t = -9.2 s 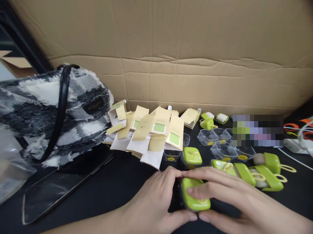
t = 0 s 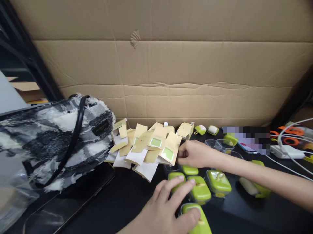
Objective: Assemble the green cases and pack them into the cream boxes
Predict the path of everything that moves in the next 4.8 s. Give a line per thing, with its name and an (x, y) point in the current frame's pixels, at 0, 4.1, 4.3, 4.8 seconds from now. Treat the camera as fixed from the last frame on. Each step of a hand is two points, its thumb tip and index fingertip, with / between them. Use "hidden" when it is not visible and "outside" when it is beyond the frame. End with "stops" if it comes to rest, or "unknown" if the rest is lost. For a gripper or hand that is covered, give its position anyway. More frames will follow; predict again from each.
green brush lid with loop: (197, 220) (181, 188) stops
green brush lid with loop: (201, 130) (201, 130) (200, 127) (219, 121)
clear plastic case: (183, 211) (182, 200) stops
clear plastic case: (174, 166) (211, 211) stops
right hand: (176, 161)/(183, 162) (212, 129)/(213, 128) (197, 126)/(195, 121) (215, 120)/(209, 120)

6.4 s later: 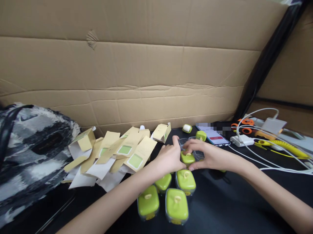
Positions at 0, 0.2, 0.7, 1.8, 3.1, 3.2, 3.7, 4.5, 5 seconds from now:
green brush lid with loop: (187, 129) (187, 129) (186, 127) (194, 117) (185, 144) (186, 144) (182, 143) stops
green brush lid with loop: (201, 136) (201, 136) (201, 136) (201, 136) hidden hidden (201, 135) (198, 128) (193, 134)
clear plastic case: (183, 143) (183, 143) (183, 143) (184, 143) (183, 147) (182, 148) (177, 148) stops
left hand: (189, 166)/(183, 143) (189, 163)/(185, 150) (195, 167)/(186, 146) (187, 144)/(184, 139) unknown
right hand: (188, 169)/(187, 158) (186, 160)/(187, 157) (183, 123)/(183, 120) (192, 111)/(188, 108) (182, 145)/(178, 141) (181, 144)/(177, 141) (199, 134)/(195, 129) (195, 129)/(191, 125) (192, 136)/(188, 132)

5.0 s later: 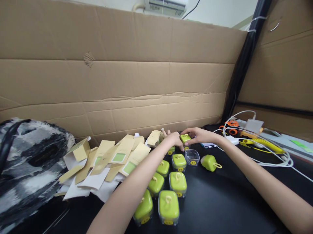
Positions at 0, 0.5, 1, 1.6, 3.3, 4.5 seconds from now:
green brush lid with loop: (209, 162) (209, 162) (209, 162) (209, 160) (197, 148) hidden
left hand: (181, 144)/(178, 140) (182, 144)/(179, 140) (184, 143)/(182, 138) (200, 160)/(195, 152) (139, 230)/(147, 192) (151, 193)/(161, 176)
right hand: (184, 141)/(180, 137) (182, 143)/(180, 140) (192, 136)/(189, 135) (207, 165)/(202, 154) (187, 171)/(166, 158) (173, 161)/(173, 154)

